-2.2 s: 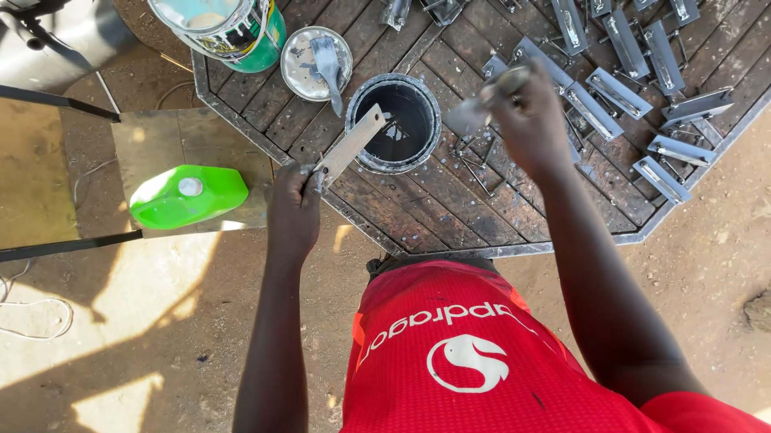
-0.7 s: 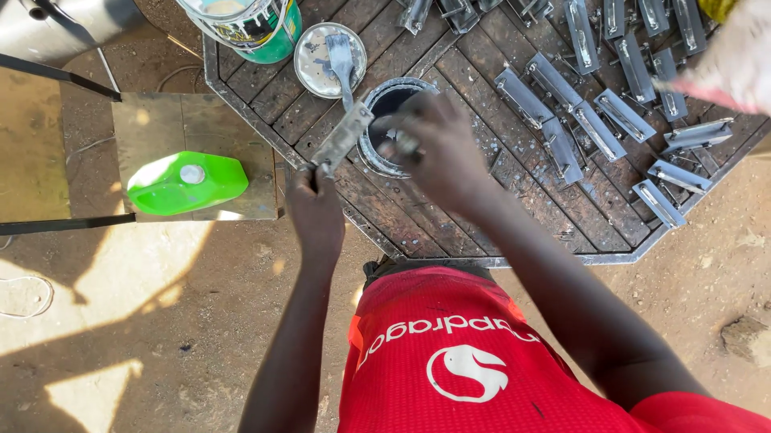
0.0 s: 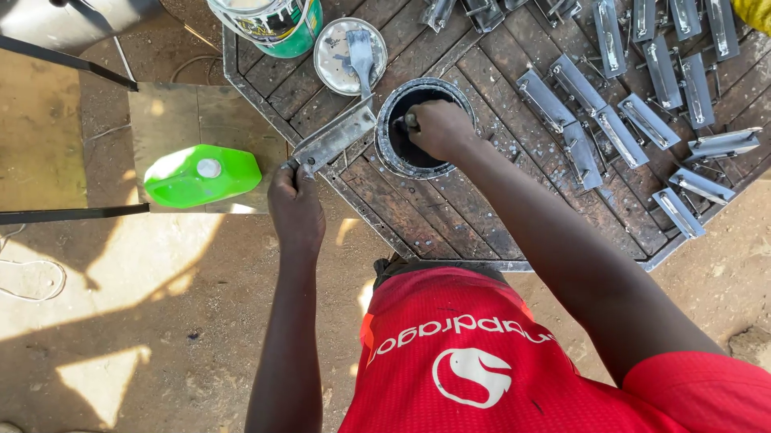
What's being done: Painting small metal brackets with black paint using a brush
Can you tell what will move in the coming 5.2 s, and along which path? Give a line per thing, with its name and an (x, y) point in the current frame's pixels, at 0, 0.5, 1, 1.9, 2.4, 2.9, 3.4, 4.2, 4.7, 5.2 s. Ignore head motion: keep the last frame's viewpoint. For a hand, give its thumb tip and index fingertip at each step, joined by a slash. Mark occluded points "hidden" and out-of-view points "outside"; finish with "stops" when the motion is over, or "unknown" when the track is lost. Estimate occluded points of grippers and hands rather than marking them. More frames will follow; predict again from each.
metal angle bracket: (335, 137) (375, 141) (390, 135) (395, 137) (396, 133) (406, 128) (400, 128) (393, 111) (395, 124) (399, 113)
paintbrush with dark worn handle: (408, 123) (487, 116) (461, 122) (486, 106) (500, 98) (436, 139) (444, 115) (487, 96) (507, 89) (538, 79)
left hand: (302, 171)/(309, 173) (338, 164)/(345, 167) (355, 161)/(363, 168) (359, 165)/(368, 167) (355, 164)/(367, 169) (374, 148)/(379, 160) (366, 155)/(376, 161) (349, 144)/(359, 149) (352, 153)/(358, 156) (344, 144)/(354, 148)
right hand: (411, 131)/(411, 124) (501, 110)/(492, 118) (478, 106)/(473, 113) (501, 95)/(500, 101) (514, 89)/(513, 93) (438, 153)/(433, 136) (447, 119)/(441, 112) (488, 111)/(483, 98) (516, 90)/(508, 85) (554, 79)/(546, 72)

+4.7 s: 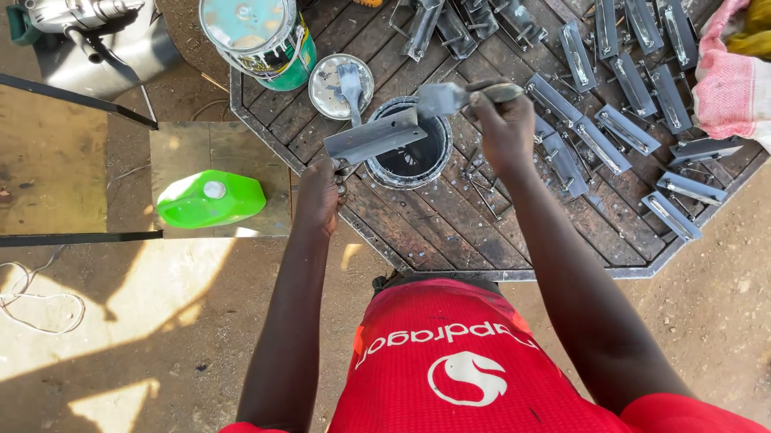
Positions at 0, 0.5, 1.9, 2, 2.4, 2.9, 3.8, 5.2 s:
metal angle bracket: (375, 137) (378, 128) (385, 126) (387, 122) (395, 127) (383, 129) (393, 118) (354, 151)
paintbrush with dark worn handle: (467, 97) (490, 85) (439, 112) (470, 100) (472, 106) (509, 107) (526, 88) (429, 125)
left hand: (337, 165)/(343, 168) (330, 158)/(339, 161) (347, 149)/(355, 139) (335, 152)/(346, 147) (345, 149)/(353, 144) (335, 152)/(345, 147) (347, 146)/(358, 149) (328, 194)/(332, 195)
right hand: (475, 98)/(469, 94) (505, 84)/(496, 78) (454, 88)/(450, 95) (486, 84)/(484, 91) (490, 92)/(491, 97) (521, 100)/(516, 104) (549, 83)/(540, 83) (436, 161)/(430, 138)

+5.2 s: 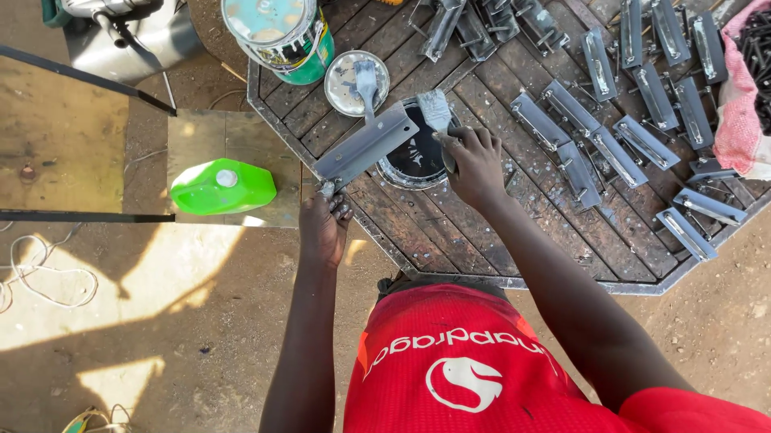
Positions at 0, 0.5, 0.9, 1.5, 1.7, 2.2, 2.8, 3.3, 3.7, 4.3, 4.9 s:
metal angle bracket: (365, 148) (392, 150) (402, 160) (420, 203) (425, 215) (437, 243) (394, 229) (404, 174) (417, 184) (430, 196) (395, 214)
paintbrush with dark worn handle: (442, 126) (440, 123) (440, 123) (440, 123) (440, 123) (440, 123) (438, 129) (463, 144) (493, 92) (502, 78) (440, 111)
left hand: (336, 189)/(340, 191) (361, 194)/(369, 187) (382, 190)/(393, 196) (412, 212)/(402, 206) (428, 219)/(415, 217) (413, 274)/(412, 267) (374, 269)/(375, 262) (378, 217)/(379, 204) (388, 224)/(388, 206) (399, 231)/(404, 227) (372, 247)/(376, 244)
right hand: (446, 163)/(442, 140) (416, 186)/(417, 174) (394, 190)/(405, 190) (422, 210)/(425, 202) (437, 221)/(442, 214) (509, 168)/(499, 161) (446, 156)/(445, 150) (496, 133)/(478, 119) (513, 94)/(511, 82) (524, 80)/(524, 69) (463, 127)/(446, 118)

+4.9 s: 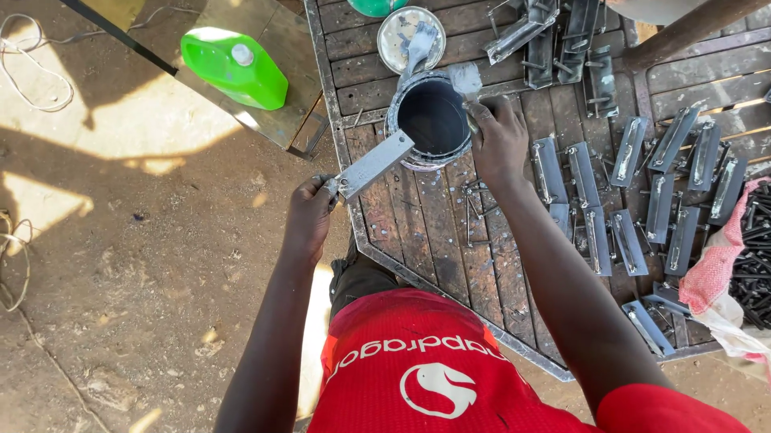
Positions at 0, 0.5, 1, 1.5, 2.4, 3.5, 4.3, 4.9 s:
metal angle bracket: (375, 165) (386, 171) (404, 194) (418, 191) (479, 177) (494, 164) (513, 186) (482, 217)
U-shaped welded nail holder: hidden (480, 183) (478, 192) (484, 183) (547, 205) (538, 200) (529, 203) (545, 210)
left hand: (336, 183)/(342, 182) (347, 190)/(353, 187) (368, 208)/(374, 207) (383, 210)/(388, 206) (436, 200)/(435, 201) (444, 197)/(441, 198) (461, 209)/(459, 210) (436, 219)/(439, 217)
right hand: (481, 124)/(470, 105) (480, 196)/(483, 198) (458, 226)/(466, 223) (477, 206)/(479, 204) (558, 218)/(551, 214) (552, 214)/(539, 213) (524, 206)/(530, 215) (534, 211)/(536, 205)

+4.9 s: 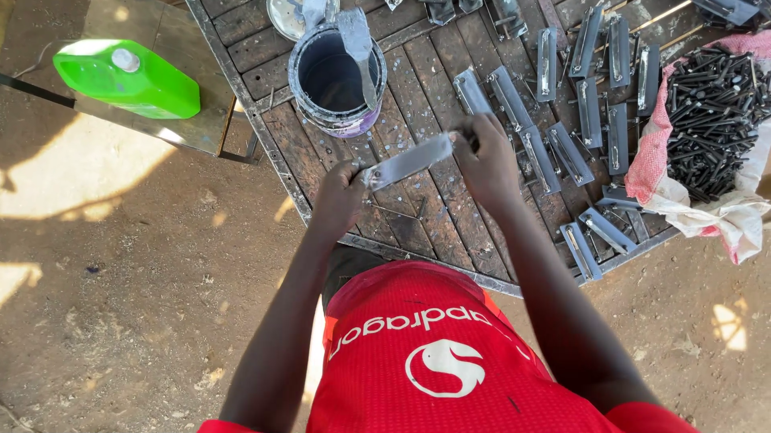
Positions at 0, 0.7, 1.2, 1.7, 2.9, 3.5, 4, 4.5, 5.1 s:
metal angle bracket: (408, 161) (377, 179) (369, 182) (368, 174) (351, 175) (322, 162) (303, 145) (280, 137) (294, 136)
paintbrush with dark worn handle: (361, 55) (361, 55) (361, 55) (361, 55) (361, 55) (361, 56) (334, 56) (327, 49) (373, 65)
U-shaped welded nail holder: (464, 136) (395, 168) (386, 199) (375, 199) (369, 201) (318, 185) (298, 169) (279, 163) (294, 165)
left hand: (365, 176)/(369, 174) (338, 144)/(332, 128) (381, 205)/(392, 210) (381, 200)/(395, 198) (362, 197)/(378, 200) (297, 177)/(347, 194) (272, 161)/(329, 177) (253, 157)/(309, 173) (265, 160)/(323, 177)
right hand: (454, 140)/(455, 133) (400, 169)/(406, 169) (388, 179)/(396, 189) (409, 184)/(398, 193) (415, 158)/(422, 157) (391, 86)/(366, 86) (332, 57)/(334, 53) (331, 46)/(329, 47) (380, 60)/(381, 68)

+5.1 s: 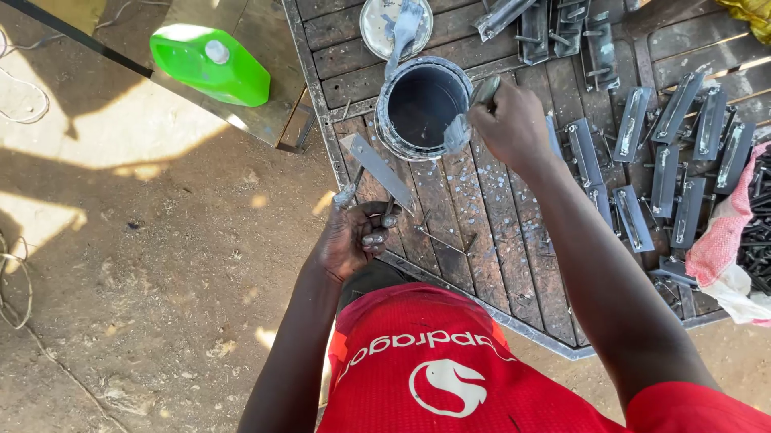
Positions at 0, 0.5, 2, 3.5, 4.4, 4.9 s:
metal angle bracket: (378, 170) (384, 173) (419, 154) (391, 186) (382, 195) (384, 195)
paintbrush with dark worn handle: (471, 114) (500, 119) (533, 170) (485, 235) (479, 221) (491, 217)
U-shaped welded nail holder: (372, 197) (376, 200) (407, 185) (391, 195) (381, 207) (383, 208)
left hand: (348, 189)/(396, 212) (350, 190)/(404, 209) (384, 178)/(436, 191) (360, 173)/(423, 192) (348, 185)/(399, 192) (348, 186)/(396, 192)
right hand: (479, 111)/(479, 119) (528, 109)/(526, 106) (572, 174)/(558, 172) (494, 250)/(488, 240) (485, 240)/(481, 227) (497, 234)/(495, 220)

